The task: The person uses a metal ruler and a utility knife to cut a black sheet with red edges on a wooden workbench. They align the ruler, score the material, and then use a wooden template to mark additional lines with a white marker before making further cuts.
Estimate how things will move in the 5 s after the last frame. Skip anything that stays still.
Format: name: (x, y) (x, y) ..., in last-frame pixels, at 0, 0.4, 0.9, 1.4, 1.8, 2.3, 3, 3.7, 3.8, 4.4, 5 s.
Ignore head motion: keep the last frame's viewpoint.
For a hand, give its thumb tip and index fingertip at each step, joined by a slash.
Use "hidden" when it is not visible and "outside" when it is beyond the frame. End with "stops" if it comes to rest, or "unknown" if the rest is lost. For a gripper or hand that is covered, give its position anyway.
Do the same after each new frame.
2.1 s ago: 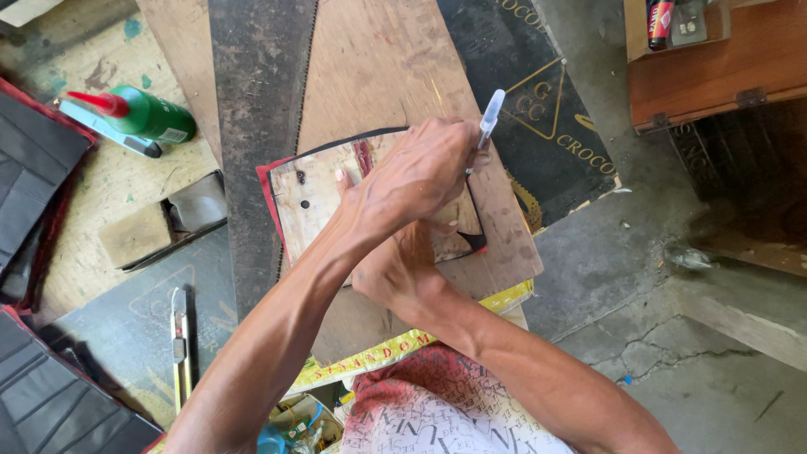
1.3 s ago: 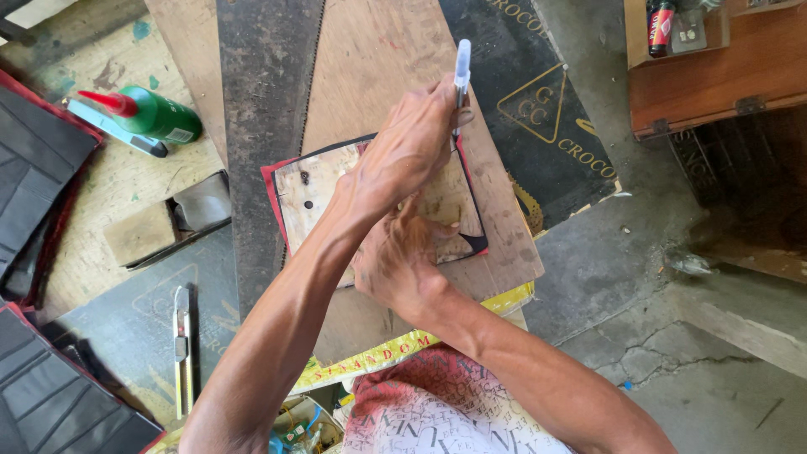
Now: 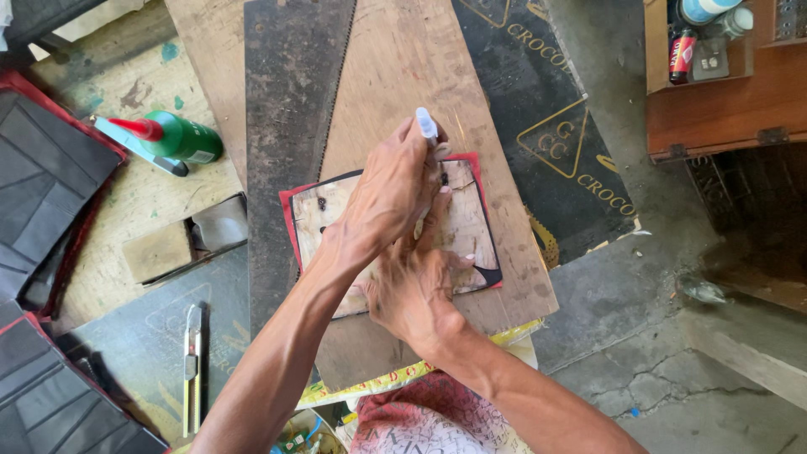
white pen: (430, 134) (416, 133) (377, 148) (355, 151) (319, 162) (310, 164) (307, 164) (430, 129) (408, 139) (252, 224) (284, 227)
left hand: (430, 165)/(434, 140) (422, 178)/(424, 143) (385, 176)/(388, 154) (366, 168)/(372, 157) (345, 171)/(346, 162) (314, 178)/(313, 174) (302, 188)/(304, 177) (423, 153)/(429, 142) (395, 159)/(403, 153) (275, 211)/(269, 205) (294, 219)/(284, 210)
right hand: (359, 285)/(378, 209) (358, 285)/(377, 210) (361, 284)/(374, 205) (358, 285)/(364, 205) (357, 289)/(362, 196) (361, 289)/(361, 202) (360, 290)/(359, 202) (365, 279)/(380, 207) (364, 284)/(371, 202) (367, 290)/(361, 205) (364, 290)/(328, 208)

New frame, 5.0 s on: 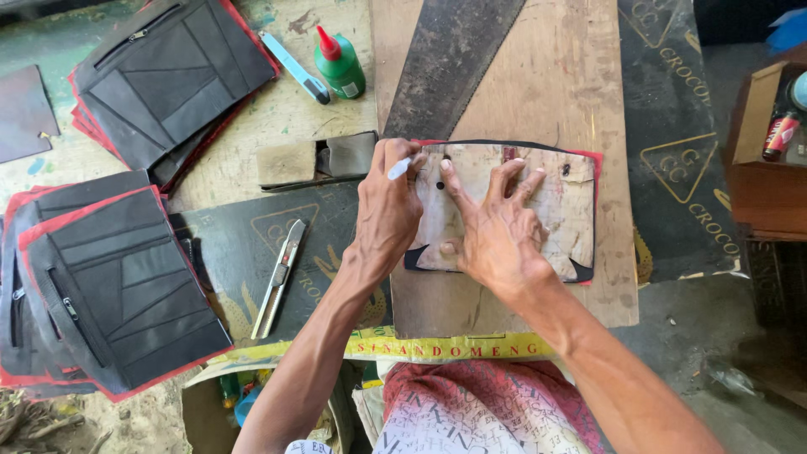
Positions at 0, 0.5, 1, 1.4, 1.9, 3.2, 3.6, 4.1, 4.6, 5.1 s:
white pen: (403, 166) (398, 163) (392, 195) (398, 190) (395, 214) (411, 222) (377, 220) (431, 220) (392, 235) (417, 226)
left hand: (415, 162)/(410, 151) (413, 164)/(410, 152) (409, 195)/(403, 183) (408, 197)/(406, 186) (405, 216)/(407, 202) (412, 235)/(414, 225) (388, 240)/(392, 225) (412, 245)/(417, 225) (397, 252)/(402, 240) (414, 238)/(413, 227)

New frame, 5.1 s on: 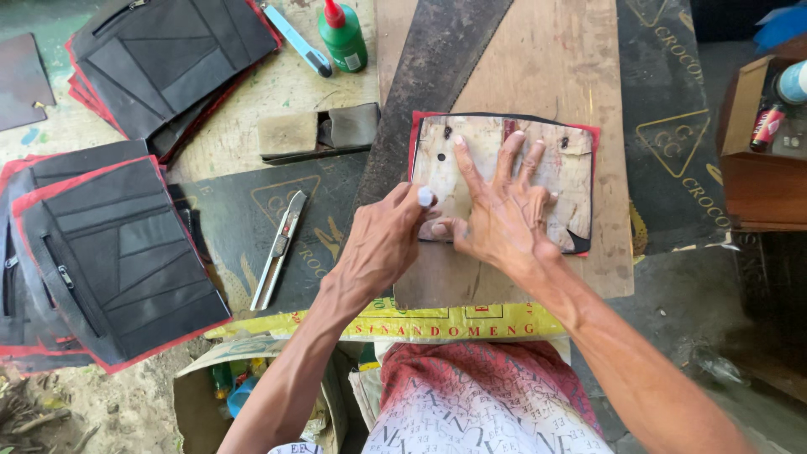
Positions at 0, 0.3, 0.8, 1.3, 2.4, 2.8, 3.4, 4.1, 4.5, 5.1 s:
white pen: (426, 202) (390, 208) (405, 214) (429, 215) (436, 219) (439, 216) (439, 222) (456, 237) (428, 208) (411, 208)
left hand: (422, 214)/(422, 203) (413, 224)/(408, 218) (411, 232)/(417, 219) (411, 241)/(425, 218) (432, 242)/(443, 225) (429, 241)/(444, 223) (439, 244)/(449, 228) (452, 251)/(468, 233) (455, 228)/(456, 222) (436, 216)/(438, 215)
right hand: (449, 230)/(462, 139) (450, 223)/(475, 140) (449, 223)/(474, 141) (451, 221)/(474, 142) (466, 230)/(472, 151) (465, 232)/(475, 155) (479, 232)/(475, 171) (482, 229)/(477, 175) (490, 229)/(475, 173) (524, 239)/(487, 183)

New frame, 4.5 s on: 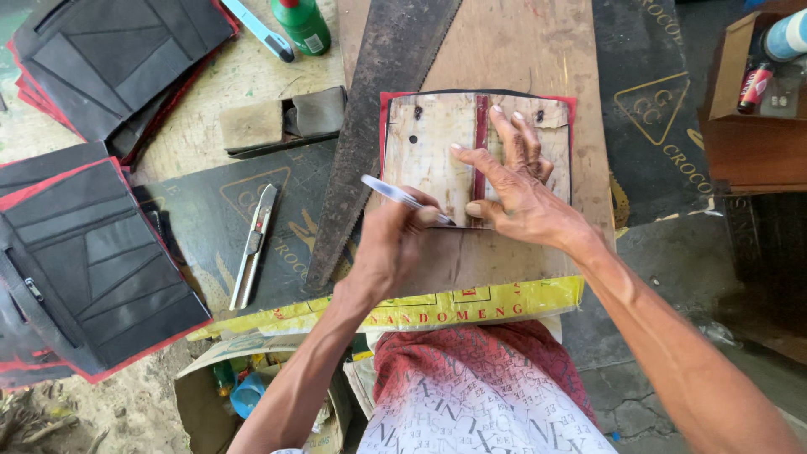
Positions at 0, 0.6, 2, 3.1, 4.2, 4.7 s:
white pen: (406, 199) (401, 194) (517, 260) (537, 265) (499, 243) (320, 188)
left hand: (435, 218)/(437, 212) (415, 207)/(417, 206) (502, 276)/(529, 244) (518, 270)/(534, 247) (481, 258)/(502, 234) (339, 231)/(324, 236)
right hand: (474, 215)/(454, 158) (510, 223)/(467, 167) (507, 225)/(466, 170) (506, 225)/(465, 169) (505, 226)/(465, 167) (504, 215)/(469, 163)

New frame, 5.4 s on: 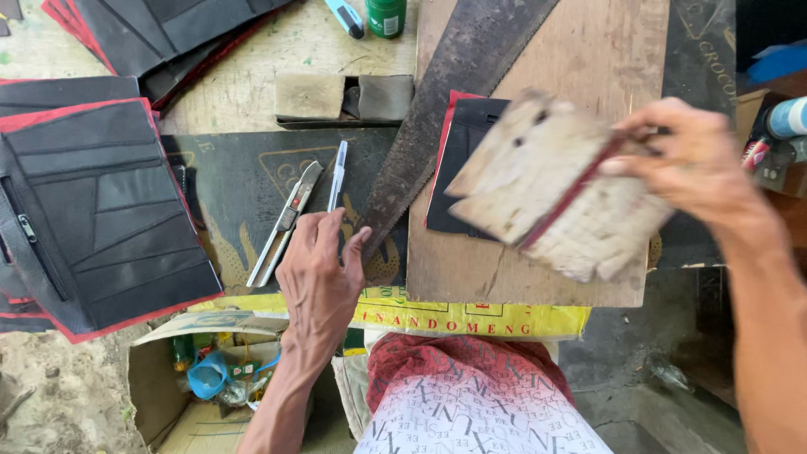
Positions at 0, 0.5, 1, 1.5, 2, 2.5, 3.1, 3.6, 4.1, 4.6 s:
pale template with red stripe: (570, 189) (710, 231) (689, 223) (716, 227) stops
metal saw blade used as a ruler: (448, 88) (448, 88) (448, 88) (478, 69) (504, 34) (524, 97) (510, 112) (507, 107) (507, 111) (506, 113)
black zippered sheet with red edges: (485, 158) (485, 158) (485, 158) (485, 158) (555, 188) (551, 192) (544, 199) stops
left hand: (364, 232)/(340, 209) (389, 247)/(363, 211) (410, 250)/(379, 214) (412, 250)/(387, 223) (412, 198)/(411, 183) (452, 290)/(452, 281) (442, 310)/(423, 307) (442, 306)/(418, 292) (440, 296)/(419, 294) (439, 294)/(420, 297)
right hand: (614, 172)/(622, 135) (751, 195)/(757, 187) (726, 190)/(738, 172) (543, 183)/(559, 142) (508, 186)/(523, 139) (530, 182)/(548, 129) (488, 184)/(502, 135) (475, 192)/(486, 140) (468, 202)/(480, 149) (467, 204)/(477, 148)

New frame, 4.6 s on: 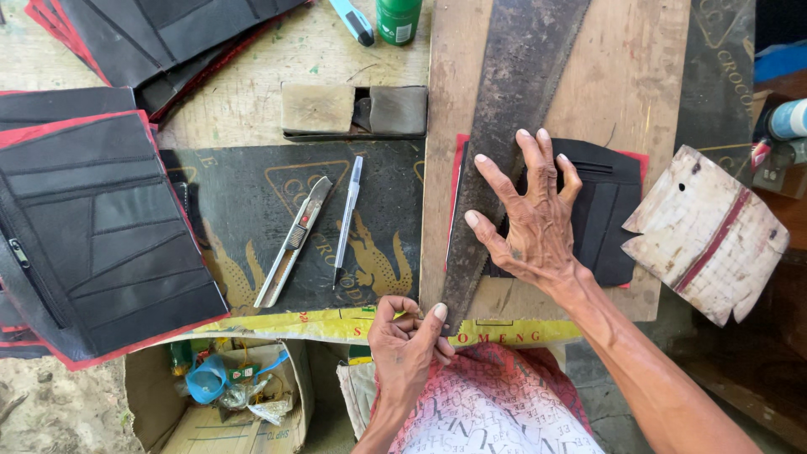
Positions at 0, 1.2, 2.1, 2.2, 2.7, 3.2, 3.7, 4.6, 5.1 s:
silver utility knife: (294, 241) (294, 241) (294, 241) (294, 241) (294, 241) (285, 242) (365, 221) (461, 175) (457, 176)
left hand: (439, 308)/(419, 310) (439, 307)/(418, 311) (437, 305)/(415, 313) (437, 304)/(415, 311) (437, 305)/(416, 314) (300, 246)/(263, 227) (377, 220)/(382, 208) (464, 175)/(471, 160) (464, 172)/(464, 178)
right hand: (470, 218)/(481, 160) (468, 216)/(480, 159) (464, 263)/(475, 162) stops

